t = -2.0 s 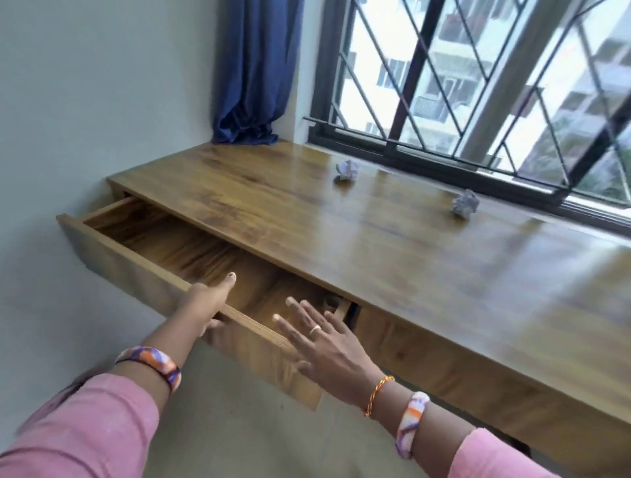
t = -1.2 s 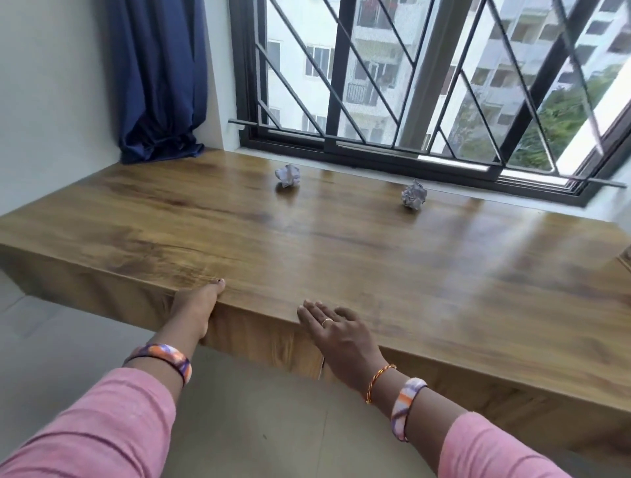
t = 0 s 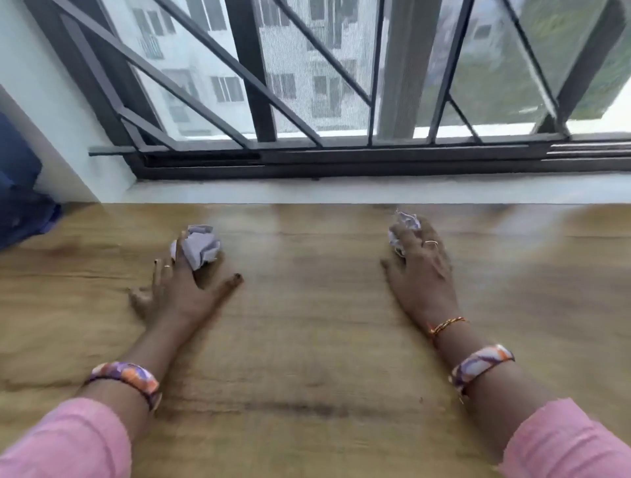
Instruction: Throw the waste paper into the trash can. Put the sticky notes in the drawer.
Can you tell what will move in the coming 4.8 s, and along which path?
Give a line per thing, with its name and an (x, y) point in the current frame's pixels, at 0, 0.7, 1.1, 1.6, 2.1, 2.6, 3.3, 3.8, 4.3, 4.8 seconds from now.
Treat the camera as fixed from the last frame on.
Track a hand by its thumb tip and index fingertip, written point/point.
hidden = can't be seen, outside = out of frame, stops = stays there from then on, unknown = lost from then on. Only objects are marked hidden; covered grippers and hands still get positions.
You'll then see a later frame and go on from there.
crumpled white paper ball: (198, 246) (212, 289) outside hidden hidden hidden hidden hidden hidden hidden
crumpled white paper ball: (404, 233) (375, 272) outside hidden hidden hidden hidden hidden hidden hidden
left hand: (241, 271)/(178, 233) (201, 309)/(204, 270) outside unknown
right hand: (385, 256)/(393, 222) (368, 288)/(360, 263) outside unknown

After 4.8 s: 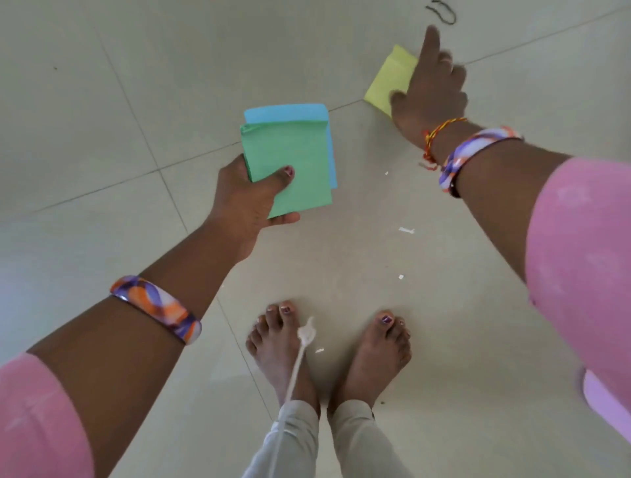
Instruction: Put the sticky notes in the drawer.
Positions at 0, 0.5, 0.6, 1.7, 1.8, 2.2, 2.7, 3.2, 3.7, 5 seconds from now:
blue sticky note pad: (294, 114) (346, 45) hidden hidden hidden hidden hidden hidden hidden hidden
green sticky note pad: (288, 168) (325, 154) hidden hidden hidden hidden hidden hidden hidden hidden
yellow sticky note pad: (394, 82) (509, 242) hidden hidden hidden hidden hidden hidden hidden hidden
left hand: (292, 166)/(285, 154) (300, 120)/(361, 89) unknown
right hand: (402, 93)/(434, 30) (588, 239)/(534, 273) unknown

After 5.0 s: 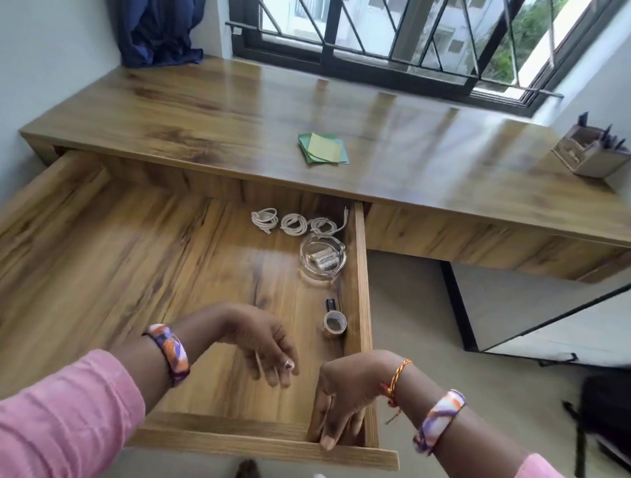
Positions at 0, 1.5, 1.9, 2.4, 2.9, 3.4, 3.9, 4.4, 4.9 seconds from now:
wooden desk drawer: (187, 306) (189, 320) stops
blue sticky note pad: (343, 155) (343, 155) (343, 155) (359, 184) (375, 251) (289, 353) (267, 401) (248, 424) (239, 398)
green sticky note pad: (314, 150) (314, 150) (326, 135) (341, 151) (353, 227) (283, 308) (271, 354) (249, 392) (296, 383)
yellow sticky note pad: (324, 148) (324, 148) (320, 148) (342, 170) (331, 257) (251, 394) (207, 398) (201, 393) (177, 406)
left hand: (286, 366)/(291, 378) (346, 179)/(335, 183) (323, 147)/(296, 133) (343, 168)/(320, 162) (313, 271)/(298, 263) (207, 435)/(197, 409) (161, 409)/(161, 388) (188, 411)/(201, 382) (210, 416)/(188, 400)
right hand: (324, 433)/(312, 423) (367, 187)/(354, 187) (336, 146)/(339, 142) (354, 168)/(345, 160) (363, 224)/(360, 220) (301, 302)/(285, 290) (290, 352)/(278, 339) (267, 380)/(264, 372) (305, 360)/(300, 348)

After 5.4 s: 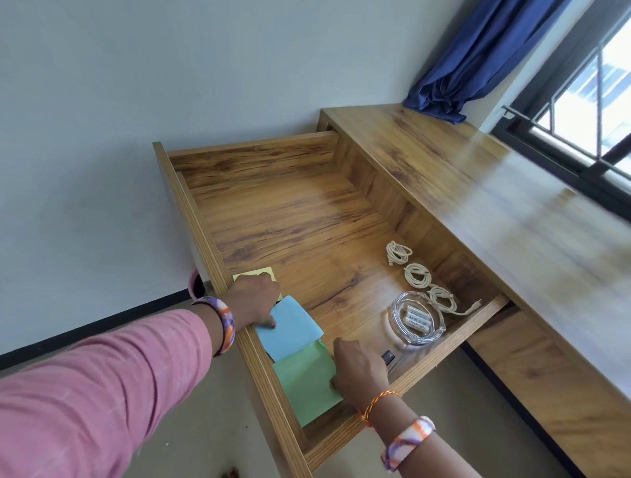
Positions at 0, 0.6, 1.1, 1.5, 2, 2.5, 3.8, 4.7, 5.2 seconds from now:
wooden desk drawer: (296, 266) (296, 266) (296, 266) (296, 266) (294, 272) (300, 268) (372, 219) (411, 197) (511, 233)
left hand: (276, 316)/(269, 291) (258, 289)/(264, 286) (226, 275)/(211, 235) (224, 276)/(187, 229) (233, 300)/(217, 289) (248, 291)/(233, 284) (391, 262)/(426, 211) (437, 241)/(446, 223) outside
right hand: (344, 368)/(339, 359) (318, 385)/(304, 353) (303, 347)/(310, 345) (299, 346)/(310, 349) (291, 357)/(314, 368) (263, 376)/(274, 348) (424, 287)/(410, 269) (454, 275)/(469, 254) outside

